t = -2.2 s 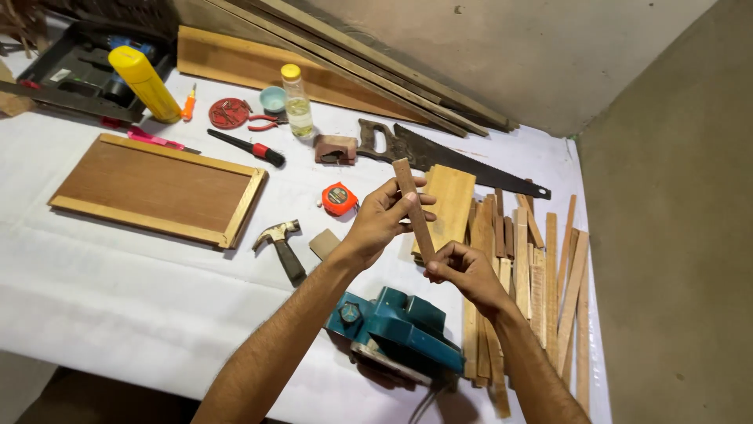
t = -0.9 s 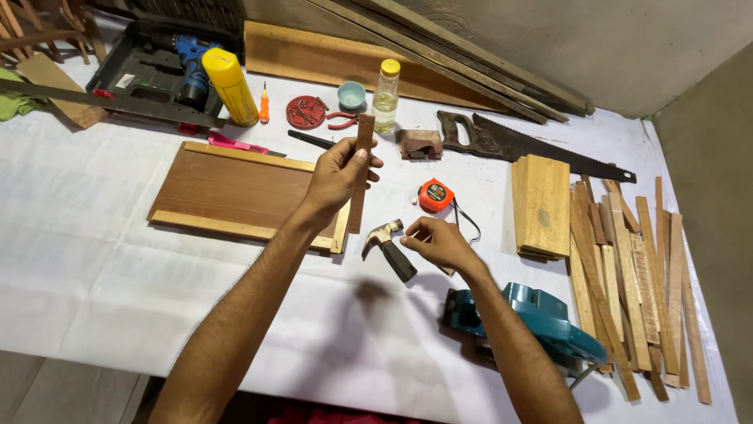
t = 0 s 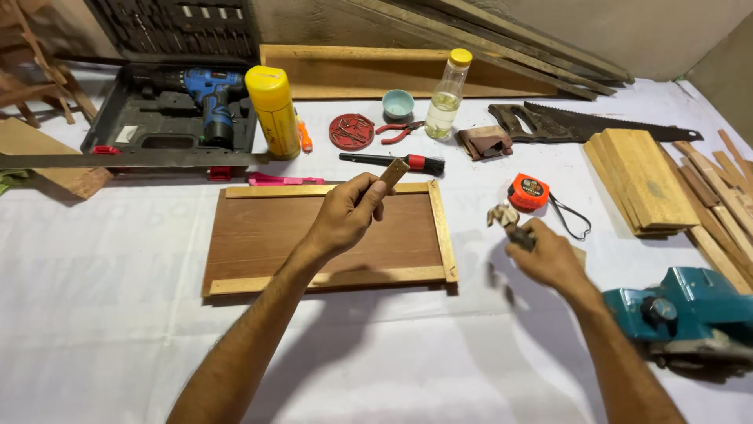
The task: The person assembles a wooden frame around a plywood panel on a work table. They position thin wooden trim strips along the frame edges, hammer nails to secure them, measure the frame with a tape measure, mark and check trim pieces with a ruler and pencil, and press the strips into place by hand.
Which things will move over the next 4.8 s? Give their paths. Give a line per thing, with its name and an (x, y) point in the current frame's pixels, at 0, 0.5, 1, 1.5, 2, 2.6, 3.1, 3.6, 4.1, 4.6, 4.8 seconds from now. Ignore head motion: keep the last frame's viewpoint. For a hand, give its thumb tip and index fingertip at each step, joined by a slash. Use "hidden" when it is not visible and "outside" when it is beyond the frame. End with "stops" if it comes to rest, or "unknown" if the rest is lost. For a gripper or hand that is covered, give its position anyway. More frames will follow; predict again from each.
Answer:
short thin wooden trim strip: (359, 206) (214, 257) (219, 248) (290, 197) (395, 199) (269, 205) (183, 210) (213, 215) (215, 226) stops
claw hammer with black handle: (516, 233) (357, 203) (338, 210) (391, 172) (480, 205) (472, 225) stops
left hand: (384, 185)/(390, 198) (266, 219)/(267, 232) (266, 218)/(264, 237) (332, 177)/(325, 192) (425, 185)/(420, 195) (291, 176)/(294, 174) (200, 178)/(203, 177) (197, 188)/(199, 183) (214, 207)/(213, 193) (217, 201)/(217, 190) (219, 197)/(219, 184)
right hand: (506, 244)/(519, 243) (358, 188)/(343, 209) (336, 190)/(327, 216) (398, 155)/(381, 178) (469, 209)/(485, 204) (344, 194)/(345, 190) (192, 226)/(211, 207) (223, 218)/(228, 219) (225, 229)/(237, 232) (223, 234)/(234, 239) (220, 236)/(230, 240)

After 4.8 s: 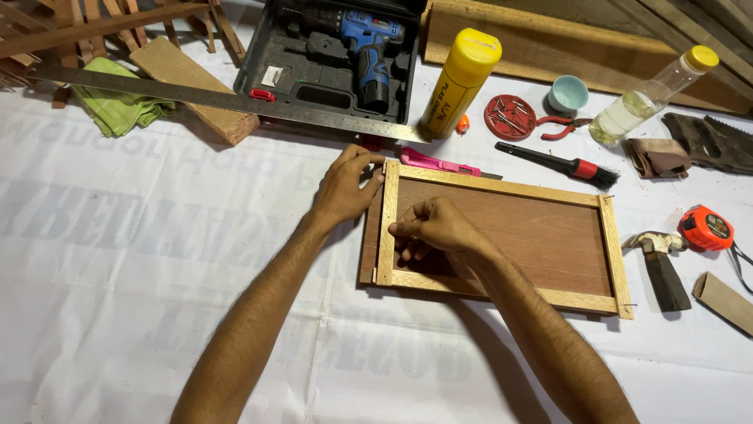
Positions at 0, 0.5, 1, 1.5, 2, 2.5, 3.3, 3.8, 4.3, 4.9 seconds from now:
orange tape measure: (706, 228) (706, 228) (706, 228) (706, 228) (706, 228) (701, 240) (732, 236) (677, 206) (558, 204) (530, 196)
left hand: (381, 178)/(381, 162) (379, 174)/(380, 162) (391, 184)/(384, 155) (385, 155)/(381, 145) (630, 208)/(632, 193) (704, 225)/(701, 213) outside (640, 174)/(619, 165) (420, 167)/(412, 165) (384, 173)/(378, 172)
right hand: (392, 228)/(399, 234) (389, 227)/(397, 234) (389, 229)/(399, 235) (486, 216)/(489, 227) (728, 300)/(717, 310) (719, 265)/outside (746, 253)/outside (689, 223)/(682, 207) (545, 211)/(533, 196) (517, 194)/(505, 192)

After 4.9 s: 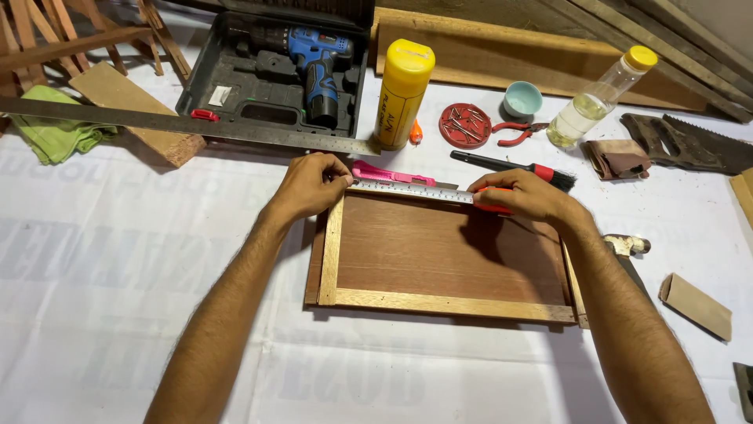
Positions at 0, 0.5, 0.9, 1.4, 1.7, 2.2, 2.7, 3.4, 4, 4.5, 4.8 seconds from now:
claw hammer with black handle: (626, 266) (626, 266) (626, 266) (626, 266) (626, 266) (626, 266) (626, 266) (626, 266) (626, 266) (631, 277) (694, 248)
orange tape measure: (495, 198) (495, 201) (503, 207) (569, 213) (576, 221) (674, 230) (665, 237) outside outside stops
left hand: (350, 180)/(345, 179) (348, 184)/(345, 180) (359, 181)/(355, 178) (427, 194)/(419, 190) (432, 200)/(425, 194) (512, 203)/(500, 197) (510, 205)/(501, 201) (691, 278)/(687, 259) (677, 274)/(668, 260) (595, 248)/(584, 222) (578, 289)/(591, 250)
right hand: (481, 196)/(472, 194) (481, 196)/(471, 197) (489, 200)/(479, 200) (552, 211)/(549, 207) (556, 224)/(558, 214) (648, 232)/(649, 221) (639, 242)/(640, 226) (738, 281)/outside (699, 282)/(739, 266) (620, 282)/(644, 262) (674, 257)/(683, 241)

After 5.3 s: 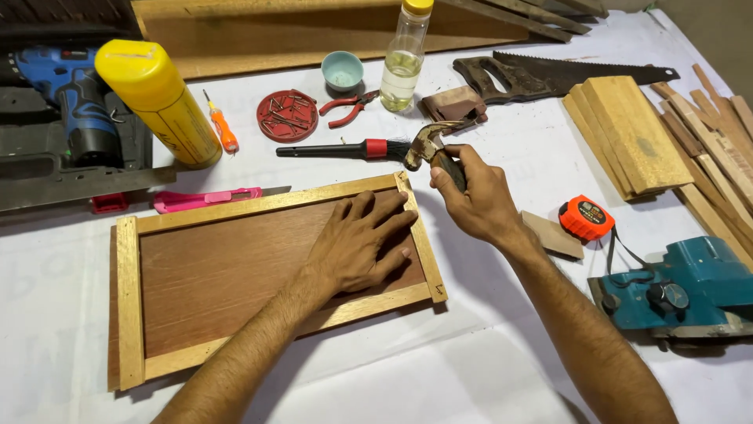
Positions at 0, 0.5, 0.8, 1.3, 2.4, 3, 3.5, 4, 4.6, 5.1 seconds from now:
short thin wooden trim strip: (129, 300) (129, 300) (129, 300) (129, 300) (160, 281) (160, 280) (157, 282) (156, 285) (132, 305) (132, 305)
claw hammer with black handle: (445, 163) (446, 160) (460, 196) hidden (462, 208) stops
left hand: (406, 252)/(410, 215) (407, 248)/(411, 211) (404, 251)/(412, 217) (338, 238)/(330, 195) (181, 285)/(144, 219) (184, 285)/(148, 219) (180, 287)/(145, 220) (169, 269)/(149, 222) (230, 236)/(205, 181) (467, 226)/(467, 191)
right hand: (437, 171)/(441, 158) (438, 166)/(448, 153) (456, 208)/(467, 181) (376, 204)/(384, 183) (185, 226)/(174, 196) (183, 222)/(168, 202) (183, 220)/(170, 201) (200, 220)/(193, 200) (365, 205)/(366, 187) (553, 228)/(564, 201)

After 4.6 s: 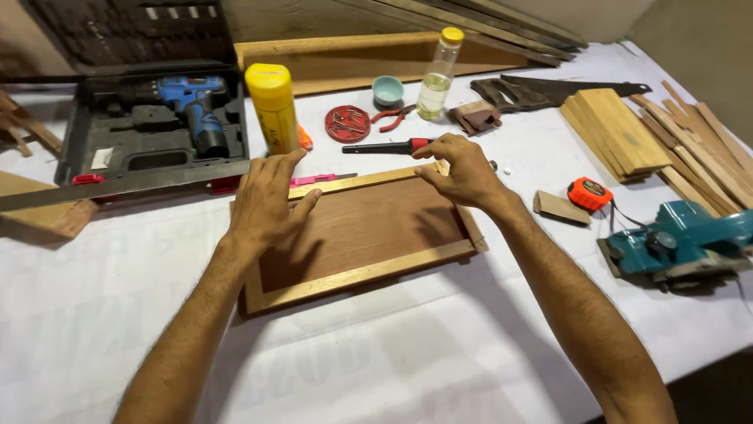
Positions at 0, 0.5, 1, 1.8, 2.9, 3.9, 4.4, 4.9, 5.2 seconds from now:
orange tape measure: (589, 194) (589, 194) (583, 187) (581, 165) (354, 168) (393, 161) (536, 163) (559, 175) (561, 188)
folded tan sandpaper: (561, 208) (561, 208) (561, 208) (561, 208) (561, 208) (561, 208) (561, 208) (561, 208) (540, 207)
left hand: (317, 194)/(302, 151) (495, 190)/(494, 164) (553, 195)/(551, 172) (569, 180)/(559, 149) (223, 183)/(216, 192) (303, 163)/(293, 169) (508, 164)/(509, 151) (532, 177)/(532, 167) (524, 172)/(522, 162)
right hand: (418, 172)/(418, 158) (563, 194)/(571, 173) (576, 203)/(586, 172) (575, 193)/(577, 140) (343, 187)/(343, 174) (381, 188)/(381, 163) (512, 187)/(523, 157) (532, 191)/(553, 169) (539, 213)/(552, 192)

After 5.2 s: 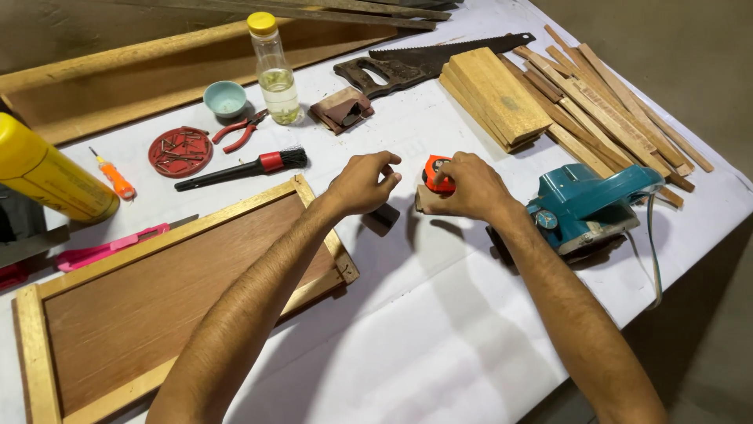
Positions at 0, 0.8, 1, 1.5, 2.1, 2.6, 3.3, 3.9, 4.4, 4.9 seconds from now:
folded tan sandpaper: (435, 201) (341, 211) (311, 217) (319, 245) (306, 228) (314, 227) (319, 231) (308, 218) (325, 250) (305, 214)
left hand: (398, 175)/(397, 162) (317, 220)/(309, 208) (288, 232)/(281, 206) (292, 265)/(297, 262) (281, 244)/(289, 231) (298, 256)/(298, 237) (296, 262)/(306, 236) (287, 250)/(296, 223) (317, 287)/(314, 258) (287, 245)/(293, 219)
right hand: (428, 214)/(441, 185) (332, 224)/(328, 211) (324, 231)/(311, 217) (354, 249)/(320, 246) (326, 236)/(309, 226) (334, 246)/(316, 232) (343, 242)/(321, 235) (338, 230)/(310, 220) (363, 262)/(327, 254) (334, 225)/(307, 217)

